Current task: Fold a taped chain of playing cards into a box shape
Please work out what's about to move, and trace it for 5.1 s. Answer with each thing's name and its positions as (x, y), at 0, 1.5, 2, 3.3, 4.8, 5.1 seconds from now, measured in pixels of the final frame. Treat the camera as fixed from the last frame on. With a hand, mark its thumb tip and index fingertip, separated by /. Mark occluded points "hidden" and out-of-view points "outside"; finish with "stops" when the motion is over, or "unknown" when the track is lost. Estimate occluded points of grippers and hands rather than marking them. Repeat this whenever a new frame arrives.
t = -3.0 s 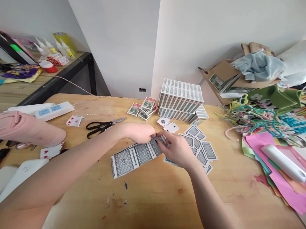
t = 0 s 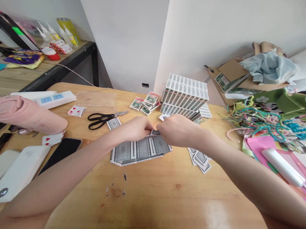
taped chain of playing cards: (141, 149) (146, 160) (147, 161) stops
two of spades playing card: (155, 132) (159, 146) (162, 146) (164, 150) stops
left hand: (150, 133)/(151, 140) (152, 147)/(153, 151) (153, 149)/(153, 153) (158, 152)/(153, 157) (160, 150)/(156, 155) (160, 150)/(158, 154)
right hand: (169, 132)/(168, 137) (174, 145)/(175, 152) (171, 144)/(174, 151) (170, 148)/(174, 154) (183, 149)/(179, 155) (181, 152)/(174, 157)

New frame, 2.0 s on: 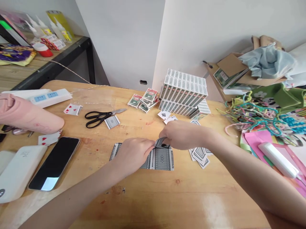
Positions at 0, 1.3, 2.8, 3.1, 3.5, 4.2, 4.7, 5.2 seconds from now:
taped chain of playing cards: (146, 158) (145, 160) (146, 159) (146, 159) (146, 158) (154, 131) (157, 138) (166, 142)
two of spades playing card: (161, 142) (163, 146) (163, 146) (162, 147) (162, 147) (157, 124) (168, 128) (170, 120)
left hand: (152, 146)/(152, 150) (157, 149)/(152, 154) (159, 147)/(154, 152) (159, 147)/(157, 151) (160, 147)/(157, 151) (147, 130)/(151, 124) (166, 141)/(160, 114) (167, 124)/(165, 109)
right hand: (170, 140)/(173, 147) (169, 145)/(173, 151) (182, 145)/(178, 151) (180, 148)/(173, 153) (177, 148)/(171, 152) (174, 137)/(166, 140) (174, 121)/(170, 122) (173, 112)/(170, 113)

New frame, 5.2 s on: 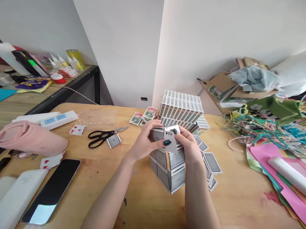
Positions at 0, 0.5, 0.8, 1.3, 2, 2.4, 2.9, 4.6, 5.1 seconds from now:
taped chain of playing cards: (167, 162) (167, 166) (170, 149) (156, 153) (157, 162) (152, 168) (155, 161) (163, 161) (161, 162)
left hand: (168, 143)/(164, 128) (170, 141)/(164, 123) (165, 138)/(166, 130) (147, 129)/(146, 138) (155, 139)/(155, 150) (160, 143)/(153, 151) (157, 133)/(155, 139) (155, 134)/(148, 140) (155, 135)/(156, 142)
right hand: (172, 131)/(169, 132) (174, 132)/(171, 132) (175, 130)/(174, 129) (176, 135)/(177, 131) (169, 146)/(165, 143) (164, 148)/(159, 147) (168, 139)/(172, 136) unknown

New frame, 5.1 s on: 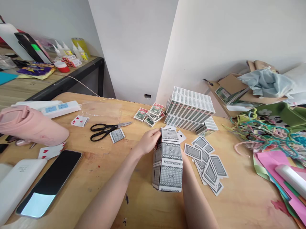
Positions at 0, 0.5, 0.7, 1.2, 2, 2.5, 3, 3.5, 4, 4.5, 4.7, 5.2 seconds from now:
taped chain of playing cards: (168, 161) (170, 159) (170, 158) (168, 156) (164, 148) (164, 147) (154, 161) (163, 134) (158, 131) (158, 131) (159, 131) (163, 132)
two of spades playing card: hidden hidden hidden (166, 131) (184, 132) (183, 128) (168, 136) (168, 138) (163, 139) (163, 140) (163, 140) (157, 142)
left hand: (162, 133)/(163, 139) (160, 131)/(157, 132) (162, 134)/(159, 131) (157, 122)/(159, 128) (158, 127)/(152, 122) (154, 125)/(154, 130) (160, 127)/(157, 130) (164, 132)/(164, 126) (163, 129)/(163, 128) (162, 128)/(160, 128) (161, 129)/(160, 129) (156, 129)/(154, 130)

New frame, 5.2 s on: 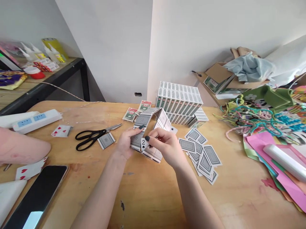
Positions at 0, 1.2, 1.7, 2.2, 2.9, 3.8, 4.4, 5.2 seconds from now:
taped chain of playing cards: (151, 132) (153, 135) (153, 139) (151, 139) (152, 141) (153, 140) (154, 141) (151, 140)
two of spades playing card: (144, 144) (148, 144) (151, 144) (148, 143) (148, 146) (149, 145) (148, 149) (142, 147)
left hand: (144, 129)/(143, 131) (147, 130)/(146, 133) (150, 133)/(150, 136) (147, 131)/(147, 133) (148, 132)/(146, 135) (149, 131)/(146, 133) (149, 132)/(147, 134) (148, 128)/(148, 127)
right hand: (148, 139)/(151, 144) (149, 140)/(151, 140) (149, 141)/(154, 147) (149, 139)/(151, 145) (149, 140)/(150, 149) (152, 140)/(156, 148) (153, 144)/(159, 150) (146, 140)/(148, 149)

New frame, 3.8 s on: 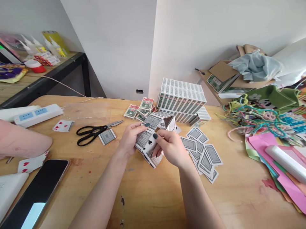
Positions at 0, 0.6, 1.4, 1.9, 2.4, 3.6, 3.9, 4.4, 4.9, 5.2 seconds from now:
two of spades playing card: (150, 142) (149, 146) (144, 144) (144, 147) (140, 144) (142, 146) stops
left hand: (150, 128)/(148, 130) (151, 129)/(148, 131) (150, 125)/(149, 124) (150, 125)/(149, 122) (145, 122)/(141, 126) (146, 123)/(142, 126) (144, 122)/(140, 125) (145, 123)/(141, 126) stops
right hand: (154, 137)/(158, 145) (155, 141)/(160, 148) (147, 137)/(150, 146) (148, 139)/(151, 149) (143, 138)/(144, 146) (146, 140)/(149, 149) (146, 140)/(146, 147) (145, 140)/(146, 149) (144, 139)/(147, 148) (143, 137)/(149, 147)

